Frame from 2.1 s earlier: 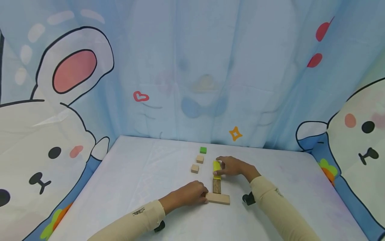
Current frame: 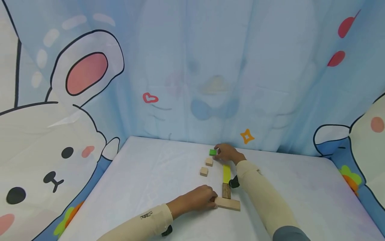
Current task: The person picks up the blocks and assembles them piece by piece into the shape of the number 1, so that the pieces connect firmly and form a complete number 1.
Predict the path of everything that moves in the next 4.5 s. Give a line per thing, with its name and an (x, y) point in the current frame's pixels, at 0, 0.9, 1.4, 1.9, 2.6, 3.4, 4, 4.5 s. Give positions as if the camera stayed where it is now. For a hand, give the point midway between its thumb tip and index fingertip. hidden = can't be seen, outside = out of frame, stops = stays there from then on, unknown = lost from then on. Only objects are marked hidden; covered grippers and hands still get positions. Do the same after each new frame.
green cube: (213, 153) (214, 154) (216, 154) (219, 154) (224, 156) (228, 158) (230, 159) (231, 160)
right hand: (224, 153) (225, 154) (227, 154) (230, 155) (235, 156) (238, 158) (240, 159) (242, 160)

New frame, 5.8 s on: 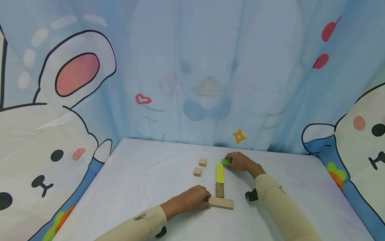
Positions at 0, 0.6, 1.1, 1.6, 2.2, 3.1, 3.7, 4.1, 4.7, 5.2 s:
left hand: (221, 200) (221, 200) (221, 199) (221, 193) (216, 166) (214, 160) stops

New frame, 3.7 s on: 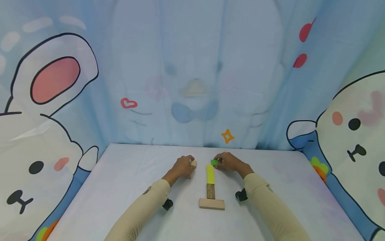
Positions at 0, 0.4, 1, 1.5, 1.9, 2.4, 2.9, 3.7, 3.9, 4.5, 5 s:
small wooden cube: (193, 163) (193, 163) (195, 164) (195, 164) (195, 164) (197, 163) (199, 162) (203, 162) (203, 162) (206, 160) (207, 160)
left hand: (205, 162) (205, 161) (205, 162) (205, 163) (205, 163) (207, 161) (209, 161) (213, 161) (213, 161) stops

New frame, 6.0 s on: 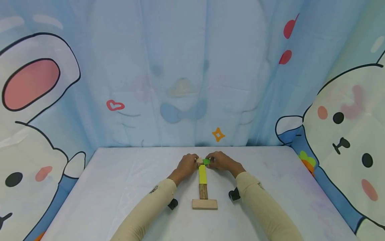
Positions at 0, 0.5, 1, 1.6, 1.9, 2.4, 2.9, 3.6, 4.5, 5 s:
left hand: (209, 160) (210, 160) (208, 158) (199, 161) (198, 165) (196, 169) (192, 174) stops

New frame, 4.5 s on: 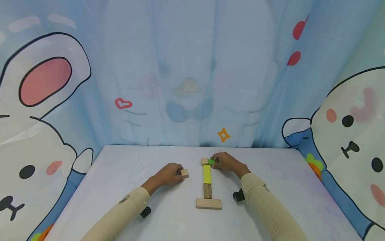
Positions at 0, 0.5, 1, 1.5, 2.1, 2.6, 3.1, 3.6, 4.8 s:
small wooden cube: (185, 173) (186, 172) (187, 171) (190, 169) (193, 167) (195, 165) (196, 164) stops
left hand: (195, 172) (196, 171) (197, 170) (200, 168) (201, 167) (203, 165) (205, 164) stops

